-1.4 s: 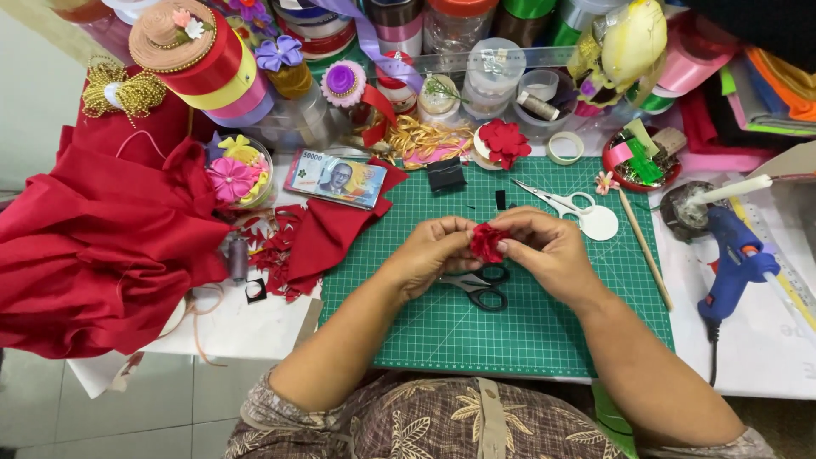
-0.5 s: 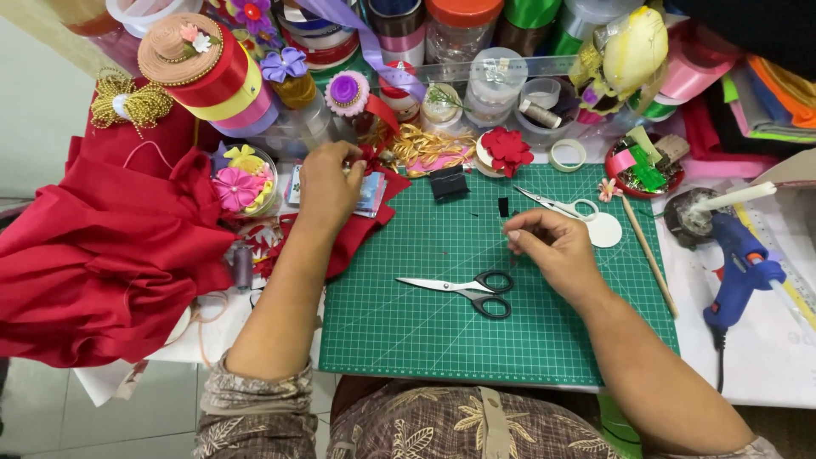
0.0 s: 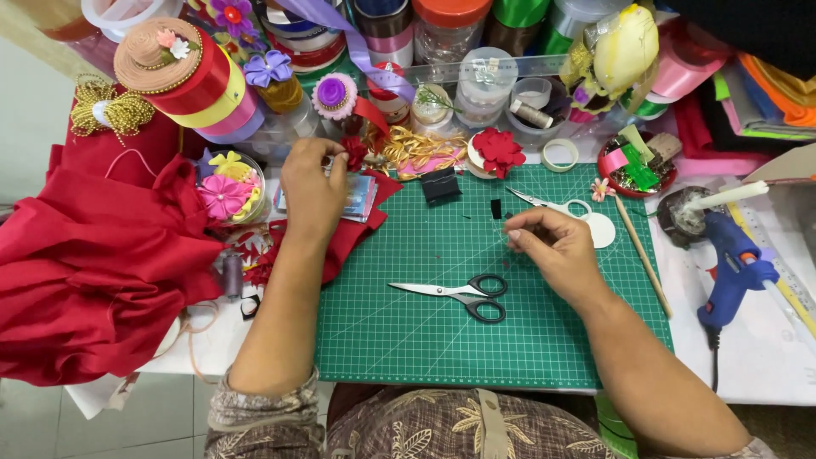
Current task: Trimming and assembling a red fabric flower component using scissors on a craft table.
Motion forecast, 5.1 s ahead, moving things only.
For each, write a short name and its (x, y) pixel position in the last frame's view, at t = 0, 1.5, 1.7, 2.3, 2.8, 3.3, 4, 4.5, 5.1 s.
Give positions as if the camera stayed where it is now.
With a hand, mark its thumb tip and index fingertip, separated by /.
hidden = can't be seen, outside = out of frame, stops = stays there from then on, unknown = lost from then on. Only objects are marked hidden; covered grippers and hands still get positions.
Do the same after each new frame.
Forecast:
red fabric rose: (353, 152) (502, 224) (501, 224) (492, 211) (507, 211) (509, 215) (540, 200) (552, 195) (478, 240)
clear tub with colorful flowers: (231, 190) (231, 190) (231, 190) (231, 190) (231, 190) (228, 185) (354, 178) (471, 219) (473, 211)
left hand: (345, 155)/(341, 155) (495, 222)/(502, 228) (493, 223)/(502, 228) (483, 211)/(490, 215) (495, 220)/(497, 218) (272, 208)/(251, 191) (365, 211)/(364, 219) (457, 239)/(456, 246) (456, 198)/(463, 198)
right hand: (511, 231)/(507, 223) (520, 209)/(515, 214) (520, 211)/(517, 214) (550, 191)/(539, 187) (501, 223)/(512, 193) (516, 222)/(512, 199) (531, 204)/(538, 184) (539, 200)/(550, 177) (474, 250)/(484, 221)

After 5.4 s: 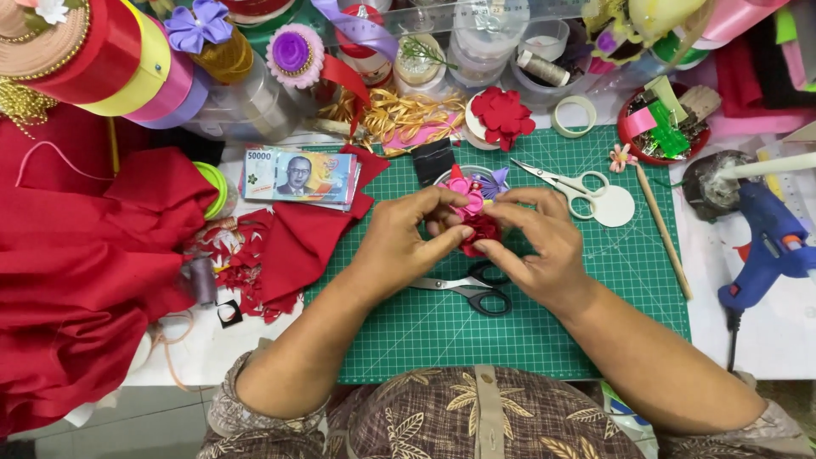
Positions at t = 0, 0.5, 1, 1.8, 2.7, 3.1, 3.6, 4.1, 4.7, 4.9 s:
red fabric rose: (479, 233) (473, 232) (474, 229) (467, 224) (413, 169) (327, 160) (219, 193) (275, 176) (321, 195) (319, 183)
clear tub with colorful flowers: (472, 204) (472, 204) (472, 204) (464, 203) (406, 148) (311, 135) (203, 176) (260, 161) (311, 180) (307, 169)
stack of red fabric petals: (502, 117) (502, 117) (502, 117) (502, 117) (502, 117) (491, 114) (490, 120) (490, 126) (514, 139) (525, 143)
left hand: (469, 230)/(470, 205) (453, 224)/(460, 209) (460, 242)/(454, 236) (425, 210)/(426, 187) (359, 168)/(357, 141) (269, 172)/(260, 139) (167, 206)/(160, 186) (232, 185)/(223, 168) (277, 200)/(269, 183) (276, 194)/(267, 177)
right hand: (476, 240)/(486, 207) (502, 215)/(499, 203) (488, 229)/(490, 230) (516, 206)/(505, 182) (521, 165)/(523, 126) (497, 157)/(488, 107) (500, 146)/(489, 118) (502, 135)/(491, 133) (518, 138)/(518, 121) (528, 141)/(530, 125)

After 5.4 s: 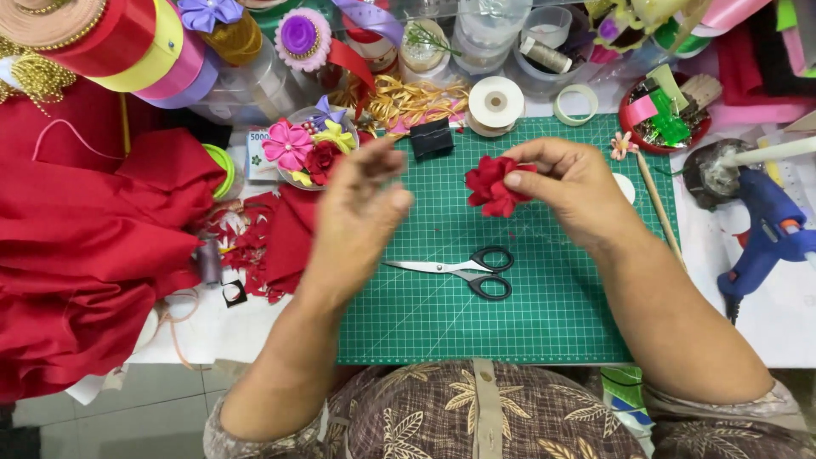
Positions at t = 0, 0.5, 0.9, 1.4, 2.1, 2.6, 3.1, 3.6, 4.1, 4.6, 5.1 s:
black-handled scissors: (459, 269) (459, 269) (452, 267) (506, 187) (502, 253) stops
stack of red fabric petals: (497, 185) (492, 186) (437, 153) (451, 171) (470, 195) (445, 172) (455, 180) (458, 181) (450, 176) (467, 192) (465, 192)
red fabric petal cutout: hidden hidden hidden hidden hidden (492, 205) (484, 253) stops
left hand: (411, 195)/(389, 143) (488, 188)/(491, 172) (429, 157)/(430, 139) (461, 181)/(449, 149) (480, 203)/(475, 168) (457, 183)/(447, 150) (469, 192)/(455, 156) (473, 196)/(459, 162) (469, 189)/(453, 155) (485, 209)/(472, 173) (483, 209)/(469, 171)
right hand: (502, 181)/(500, 157) (496, 185)/(503, 149) (463, 300)/(456, 265) (513, 178)/(514, 167) (492, 189)/(497, 189) (503, 210)/(505, 204) (495, 203)/(496, 193) (500, 190)/(509, 192) (488, 240)/(485, 232) (485, 200)/(486, 187) (486, 198)/(486, 188)

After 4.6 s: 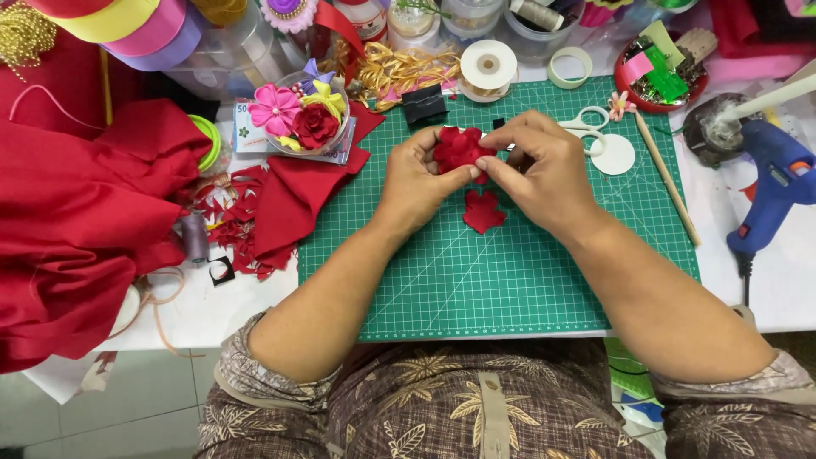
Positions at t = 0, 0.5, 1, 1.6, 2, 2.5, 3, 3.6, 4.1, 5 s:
stack of red fabric petals: (463, 150) (461, 151) (458, 149) (457, 143) (458, 144) (442, 134) (467, 152) (457, 142) stops
left hand: (483, 171)/(468, 135) (481, 172)/(465, 133) (479, 169)/(464, 134) (466, 157)/(461, 126) (456, 143)/(459, 126) (450, 139)/(440, 112) (478, 166)/(474, 137) (474, 162)/(460, 126) (472, 159)/(454, 120) (452, 134)/(450, 115)
right hand: (482, 158)/(483, 142) (483, 156)/(483, 144) (483, 152)/(478, 145) (484, 152)/(480, 161) (485, 153)/(486, 165) (486, 198)/(482, 185) (491, 148)/(484, 138) (496, 163)/(497, 153) (481, 166)/(486, 163) (493, 158)/(492, 162)

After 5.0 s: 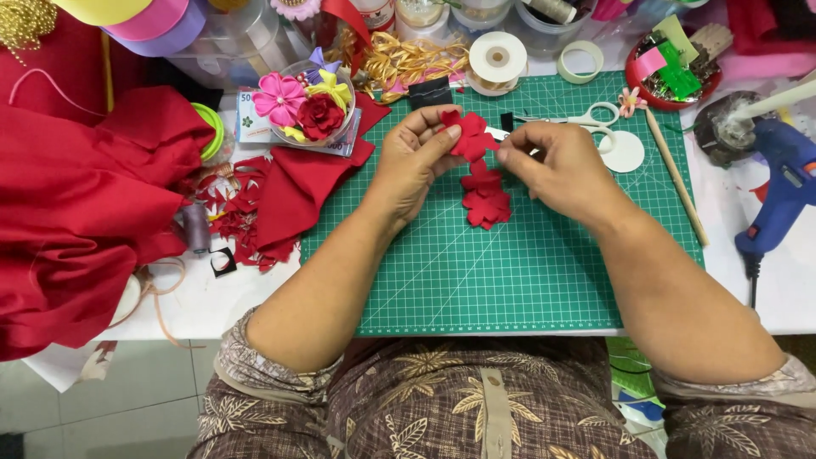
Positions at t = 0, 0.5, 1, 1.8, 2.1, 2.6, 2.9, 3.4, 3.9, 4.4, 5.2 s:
black-handled scissors: (506, 136) (506, 136) (517, 140) (518, 86) (488, 48) (509, 47) stops
stack of red fabric petals: (468, 135) (487, 205) (487, 205) (478, 163) (467, 150) (420, 116) (429, 130) (446, 158) (444, 175) stops
red fabric petal cutout: hidden (454, 126) (488, 181) hidden hidden hidden hidden hidden (452, 143) (450, 142) (458, 128)
small white scissors: (575, 124) (575, 124) (575, 124) (575, 124) (575, 124) (575, 124) (575, 124) (606, 126) stops
left hand: (459, 128)/(457, 109) (452, 121)/(449, 108) (497, 180)/(496, 157) (511, 218)/(526, 185) (495, 198)/(517, 173) (450, 158)/(457, 132) (420, 138)/(430, 115) (455, 144)/(460, 123) (428, 126)/(433, 116) (438, 144)/(439, 120) (426, 107)/(425, 82)
right hand: (501, 154)/(499, 158) (493, 169)/(497, 175) (544, 136)/(544, 123) (524, 96)/(526, 85) (495, 51)/(490, 39) (482, 153)/(460, 146) (432, 260)/(408, 219) (495, 145)/(512, 96) (494, 217)/(489, 155) (454, 145)/(454, 133) (481, 117)/(472, 117)

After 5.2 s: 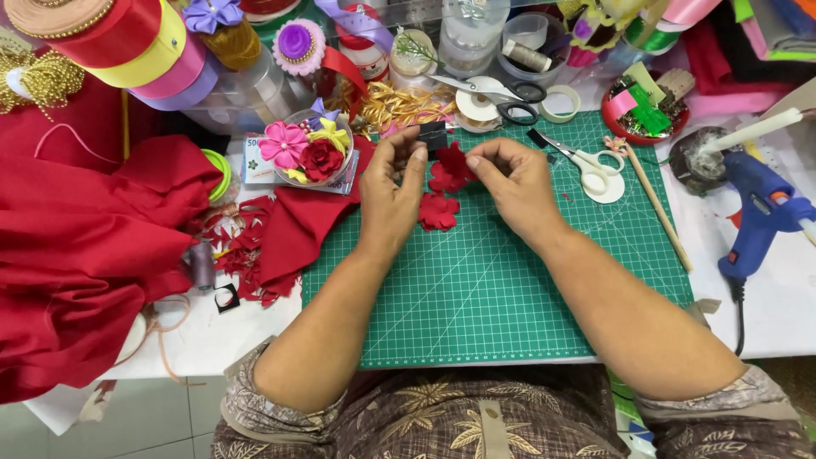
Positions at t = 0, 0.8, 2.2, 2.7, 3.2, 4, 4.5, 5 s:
left hand: (420, 151)/(418, 128) (427, 164)/(414, 133) (444, 179)/(442, 138) (438, 165)/(430, 138) (452, 174)/(437, 141) (449, 173)/(441, 150) (443, 169)/(430, 140) (443, 169)/(431, 141)
right hand: (471, 157)/(463, 158) (453, 170)/(451, 168) (463, 173)/(466, 166) (462, 164)/(464, 158) (458, 169)/(456, 161) (459, 173)/(455, 166) (452, 186)/(451, 179) (612, 178)/(612, 166)

